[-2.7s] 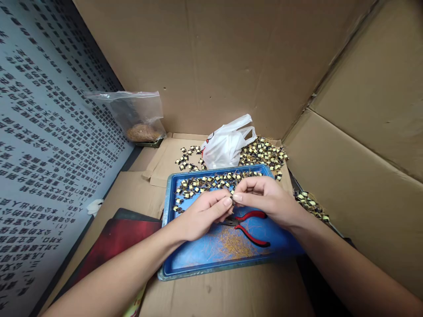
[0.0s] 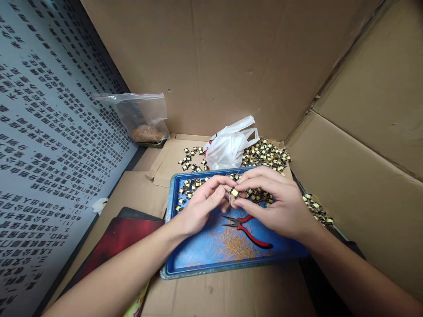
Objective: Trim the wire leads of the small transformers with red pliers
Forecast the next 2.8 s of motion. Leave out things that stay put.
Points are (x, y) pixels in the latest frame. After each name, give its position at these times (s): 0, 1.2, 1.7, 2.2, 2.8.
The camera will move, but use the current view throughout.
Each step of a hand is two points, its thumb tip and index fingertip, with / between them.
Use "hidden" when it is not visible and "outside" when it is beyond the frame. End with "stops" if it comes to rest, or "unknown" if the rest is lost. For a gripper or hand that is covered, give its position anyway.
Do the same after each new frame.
left hand: (225, 188)/(235, 187) (231, 193)/(223, 202) (226, 189)/(227, 203) (234, 197)/(235, 210) (237, 198)/(233, 215)
right hand: (237, 198)/(236, 192) (238, 200)/(237, 197) (237, 198)/(233, 192) (237, 196)/(235, 197) (236, 201)/(240, 203)

